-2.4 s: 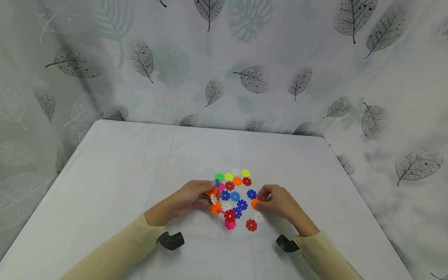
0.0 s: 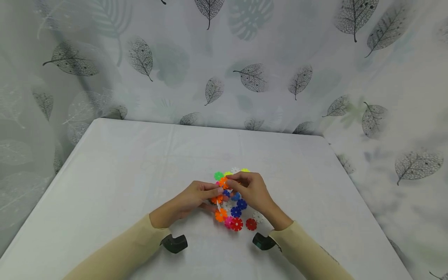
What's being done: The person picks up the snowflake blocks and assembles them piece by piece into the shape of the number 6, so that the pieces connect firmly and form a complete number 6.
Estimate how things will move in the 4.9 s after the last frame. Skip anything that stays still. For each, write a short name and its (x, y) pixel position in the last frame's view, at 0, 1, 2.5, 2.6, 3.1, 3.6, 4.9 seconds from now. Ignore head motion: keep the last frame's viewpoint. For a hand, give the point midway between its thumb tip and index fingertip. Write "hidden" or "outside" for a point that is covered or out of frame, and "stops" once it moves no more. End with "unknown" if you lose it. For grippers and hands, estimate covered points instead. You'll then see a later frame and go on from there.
multicolored snowflake block chain: (221, 215) (220, 206) (219, 208) (219, 210) (217, 213) (221, 215) (222, 218)
white snowflake block: (258, 216) (258, 216) (258, 216) (258, 216) (252, 204) (239, 187) (233, 183)
left hand: (226, 192) (218, 178) (218, 179) (218, 180) (219, 183) (221, 184) (224, 188)
right hand: (228, 182) (258, 170) (259, 216) (259, 216) (255, 202) (243, 187) (237, 183)

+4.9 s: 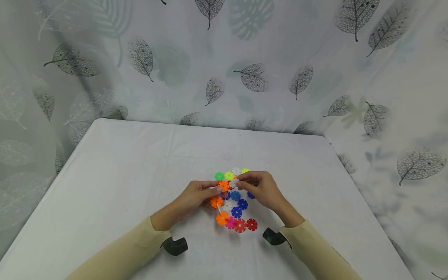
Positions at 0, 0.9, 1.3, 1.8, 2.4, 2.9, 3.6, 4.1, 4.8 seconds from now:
multicolored snowflake block chain: (223, 219) (221, 221) (221, 221) (221, 222) (218, 228) (217, 228) (217, 226) (221, 224) (221, 224)
orange snowflake block: (223, 186) (223, 187) (223, 188) (223, 189) (215, 193) stops
white snowflake block: (234, 184) (232, 185) (231, 185) (230, 185) (223, 191) (222, 191) stops
left hand: (224, 188) (224, 189) (224, 188) (223, 190) (225, 202) (224, 200) (223, 194) stops
right hand: (238, 183) (236, 186) (236, 186) (234, 189) (237, 182) (261, 159) (255, 179) (251, 182) (250, 185)

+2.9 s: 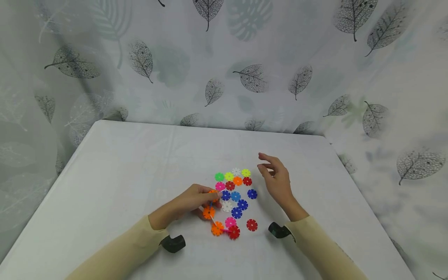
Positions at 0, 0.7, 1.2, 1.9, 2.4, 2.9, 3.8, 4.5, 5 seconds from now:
orange snowflake block: (214, 194) (214, 197) (217, 195) (216, 195) (216, 195) (217, 197) (218, 197) (216, 198) (214, 204)
red snowflake block: (247, 181) (247, 181) (247, 181) (247, 185) (237, 183) (231, 184) (230, 184) (227, 187) (225, 190)
right hand: (261, 160) (254, 179) (250, 182) (250, 185) (241, 181) (235, 179) (234, 182) (232, 187) (234, 183)

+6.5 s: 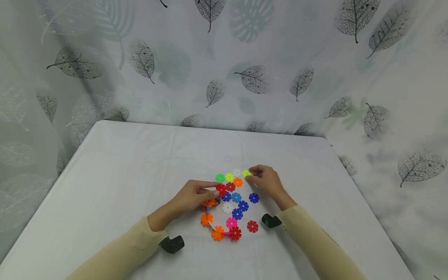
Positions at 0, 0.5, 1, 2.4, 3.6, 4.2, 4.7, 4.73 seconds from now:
multicolored snowflake block chain: (218, 233) (221, 235) (224, 229) (227, 233) (231, 229) (228, 229) (220, 233) (220, 233)
orange snowflake block: (209, 202) (210, 203) (211, 201) (212, 203) (210, 205) (204, 207) (201, 207) (201, 207)
red snowflake block: (221, 189) (221, 190) (220, 187) (220, 189) (217, 188) (211, 190) stops
yellow snowflake block: (246, 173) (245, 176) (235, 180) (229, 188) (224, 185) (218, 186) (216, 190) (216, 190)
right hand: (250, 174) (249, 176) (239, 182) (232, 191) (257, 170) (253, 176) (243, 191) (243, 191)

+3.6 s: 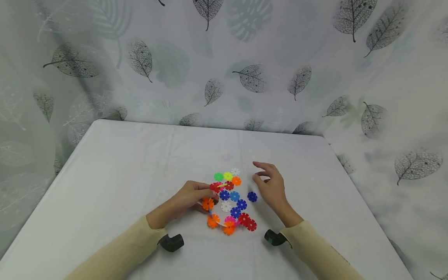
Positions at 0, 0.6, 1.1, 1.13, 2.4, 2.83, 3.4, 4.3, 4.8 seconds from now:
multicolored snowflake block chain: (229, 228) (227, 227) (219, 232) stops
orange snowflake block: (208, 204) (203, 206) (199, 206) (199, 206) (202, 207) (202, 207) (202, 207) (201, 209) (199, 210)
red snowflake block: (215, 187) (209, 189) (207, 191) (207, 191) (211, 191) (211, 190) (211, 191) (210, 192) (208, 193)
yellow snowflake block: (222, 184) (216, 185) (214, 189) (214, 189) (220, 191) (220, 191) (220, 192) (219, 194) hidden
light blue snowflake block: (234, 196) (234, 196) (234, 196) (234, 196) (232, 190) (231, 189) (228, 190) (225, 192) (224, 192)
right hand: (255, 169) (252, 175) (242, 190) (241, 190) (234, 188) (234, 187) (231, 188) (227, 192) (229, 188)

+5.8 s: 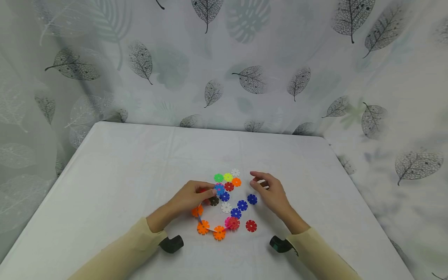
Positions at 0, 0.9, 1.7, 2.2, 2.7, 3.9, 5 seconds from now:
multicolored snowflake block chain: (219, 233) (222, 233) (227, 236) (231, 238) stops
orange snowflake block: (197, 211) (198, 211) (202, 216) (205, 220) stops
white snowflake block: hidden (202, 202) (205, 207) (208, 210) stops
red snowflake block: (203, 193) (206, 198) (209, 201) (210, 203) (211, 204) (208, 204) (207, 205)
dark blue snowflake block: (252, 199) (252, 199) (240, 194) (233, 194) (232, 194) (228, 194) (224, 193)
right hand: (252, 178) (255, 199) (244, 195) (237, 196) (236, 198) (235, 196) (255, 181)

